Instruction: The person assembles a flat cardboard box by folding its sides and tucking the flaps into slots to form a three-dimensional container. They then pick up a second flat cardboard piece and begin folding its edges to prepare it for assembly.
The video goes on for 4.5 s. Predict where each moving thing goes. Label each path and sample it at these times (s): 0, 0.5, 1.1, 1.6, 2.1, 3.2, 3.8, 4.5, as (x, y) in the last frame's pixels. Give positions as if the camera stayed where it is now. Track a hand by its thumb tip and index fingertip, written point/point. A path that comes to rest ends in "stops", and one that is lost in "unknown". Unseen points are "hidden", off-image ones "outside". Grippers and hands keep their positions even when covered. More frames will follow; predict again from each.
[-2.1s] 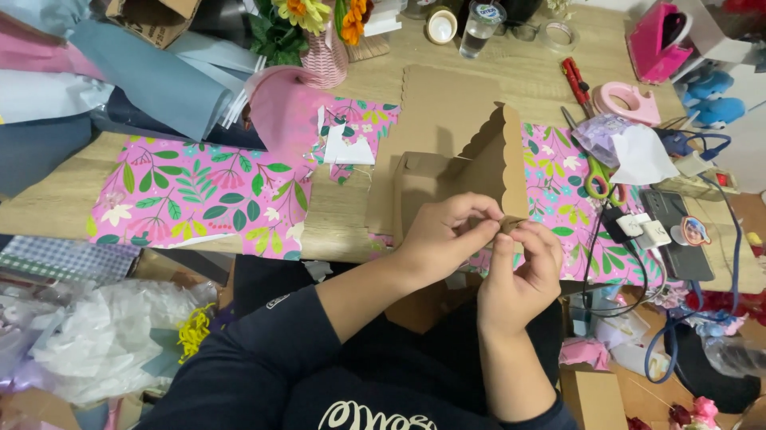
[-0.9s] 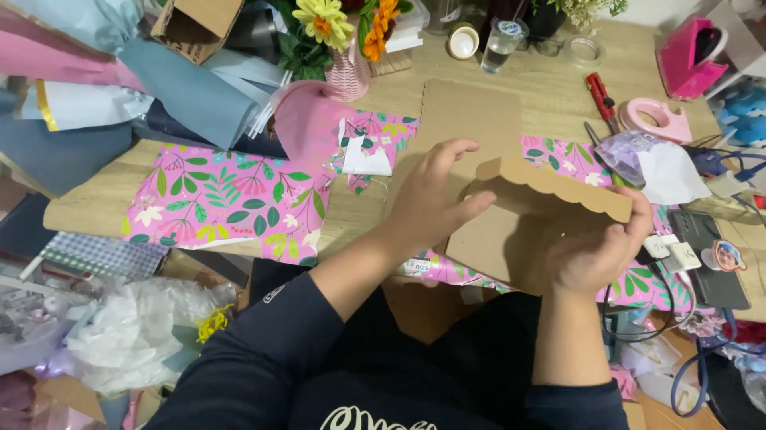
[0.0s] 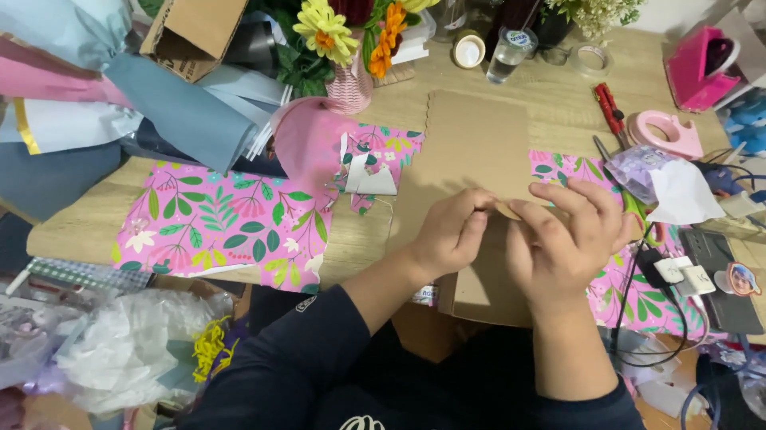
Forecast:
brown cardboard box with scalloped lid: (500, 260) (499, 254) (538, 265) (547, 275) (548, 278) (556, 273) (562, 272) (553, 265)
left hand: (481, 214)/(494, 204) (482, 199)/(492, 200) (510, 231)/(511, 234) (513, 254)/(513, 253) (513, 261)/(512, 260) (526, 258)/(521, 257) (519, 255)/(517, 255) (498, 259)/(498, 257)
right hand: (529, 209)/(516, 210) (513, 209)/(511, 229) (525, 256)/(536, 242) (533, 274)/(554, 269) (529, 271)/(549, 302) (537, 280)/(542, 276) (534, 278)/(538, 264) (522, 263)/(526, 254)

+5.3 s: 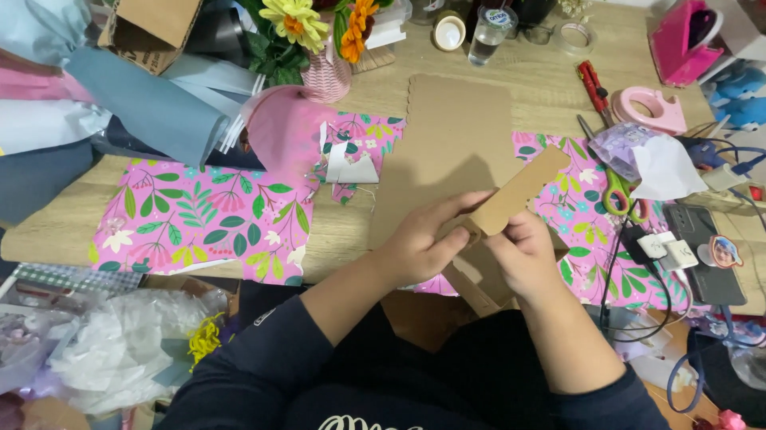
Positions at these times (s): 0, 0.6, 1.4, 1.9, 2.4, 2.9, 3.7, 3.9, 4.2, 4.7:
brown cardboard box with scalloped lid: (505, 233) (503, 227) (491, 226) (480, 199) (471, 208) (466, 205) (467, 200) stops
left hand: (470, 225)/(490, 189) (469, 216)/(492, 176) (454, 221)/(459, 219) (407, 240)/(399, 238) (404, 270)/(396, 262) (402, 265)/(397, 262) (401, 261)/(393, 265) (401, 258)/(392, 264) (402, 257)/(395, 260) (404, 259)/(399, 258)
right hand: (481, 228)/(474, 220) (484, 222)/(476, 208) (465, 223)/(460, 226) (467, 268)/(462, 251) (428, 270)/(433, 257) (418, 270)/(418, 260) (420, 267)/(418, 263) stops

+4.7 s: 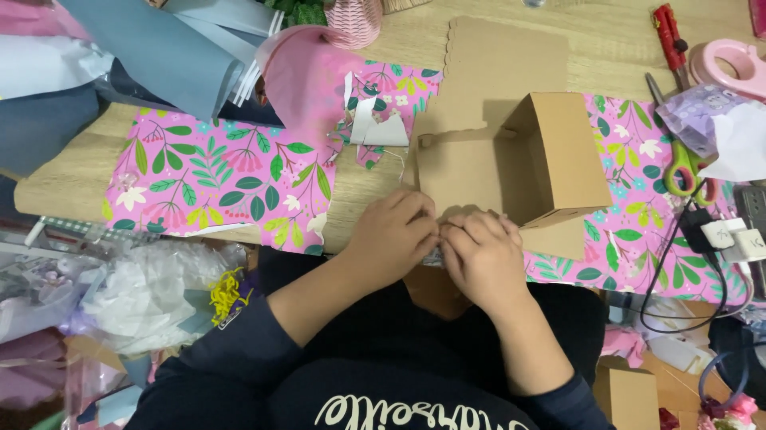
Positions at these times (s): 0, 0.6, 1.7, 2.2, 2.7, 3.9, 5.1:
brown cardboard box with scalloped lid: (510, 167) (513, 212) (509, 178) (516, 182) (508, 183) (493, 153) (501, 181)
left hand: (434, 234)/(428, 232) (433, 231)/(416, 215) (463, 187)/(446, 165) (452, 207)/(449, 165) (447, 212)/(425, 195) (461, 141)/(446, 107) (470, 170)/(481, 137)
right hand: (445, 238)/(445, 233) (580, 327)/(559, 269) (570, 186)/(566, 169) (570, 223)/(583, 179) (540, 236)/(562, 222) (552, 138)/(547, 120) (530, 175)/(548, 109)

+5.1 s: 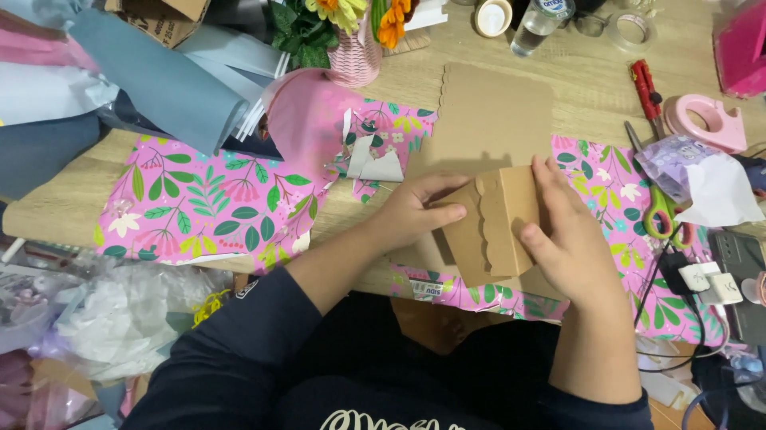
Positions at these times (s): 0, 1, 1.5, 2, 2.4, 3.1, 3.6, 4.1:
brown cardboard box with scalloped lid: (493, 225) (490, 238) (480, 254) (473, 247) (467, 217) (486, 210) (603, 198) (659, 81)
left hand: (463, 212)/(474, 180) (455, 211)/(464, 192) (464, 263)/(491, 188) (460, 247)/(473, 184) (446, 205)/(429, 148) (416, 170)/(414, 169) (519, 177)/(504, 174) (619, 91)/(581, 73)
right hand: (520, 223)/(537, 160) (519, 201)/(538, 151) (491, 231)/(507, 183) (491, 210)/(496, 185) (532, 182)/(549, 156) (554, 315)/(571, 220) (686, 271)/(691, 214) (666, 114)/(709, 110)

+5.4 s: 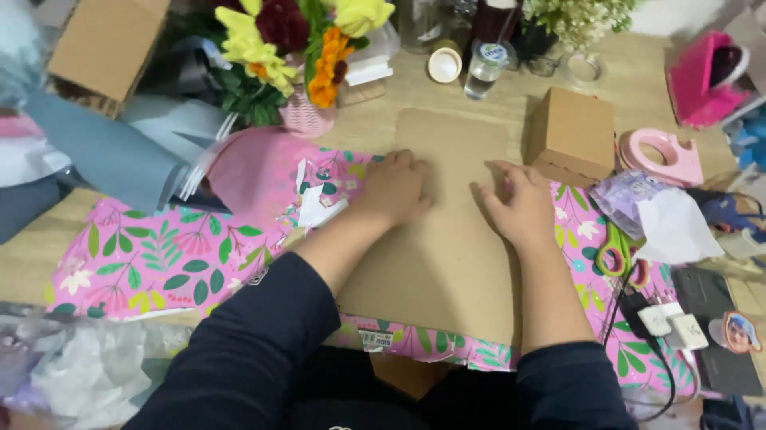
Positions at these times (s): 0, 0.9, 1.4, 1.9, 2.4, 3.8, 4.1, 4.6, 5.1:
left hand: (427, 198)/(424, 171) (430, 195)/(422, 166) (426, 200)/(425, 169) (452, 310)/(468, 232) (433, 336)/(448, 272) (397, 331)/(406, 314) (398, 278)/(390, 254) (454, 369)/(443, 287) (452, 380)/(448, 288)
right hand: (479, 191)/(492, 166) (501, 191)/(507, 179) (490, 200)/(513, 175) (488, 211)/(504, 174) (487, 206)/(499, 174) (513, 336)/(500, 322) (487, 278)/(488, 265) (443, 298)/(443, 252) (419, 310)/(430, 256)

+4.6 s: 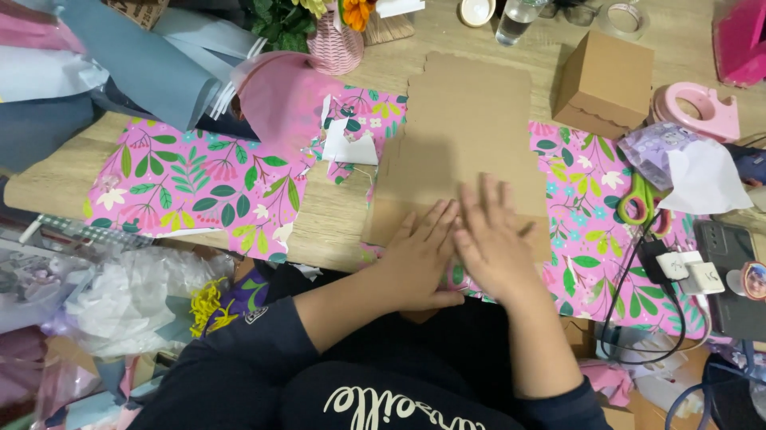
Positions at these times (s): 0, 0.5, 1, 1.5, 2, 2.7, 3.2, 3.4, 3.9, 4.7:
flat die-cut cardboard sheet: (464, 161) (467, 162) (464, 163) (469, 165) (467, 163) (465, 170) (458, 190) (457, 191) (464, 184) (468, 170)
left hand: (463, 300)/(459, 224) (461, 308)/(464, 225) (460, 321)/(448, 218) (418, 300)/(395, 202) (395, 291)/(389, 207) (366, 227)/(363, 209) (362, 280)/(367, 245) (344, 262)/(352, 228) (354, 244)/(341, 239) (391, 184)/(401, 177)
right hand: (460, 228)/(462, 187) (435, 238)/(450, 191) (433, 254)/(443, 213) (466, 261)/(499, 214) (525, 265)/(551, 227) (531, 285)/(591, 251) (502, 281)/(501, 274) (502, 284)/(497, 280) (522, 282)/(532, 281) (522, 235)/(572, 214)

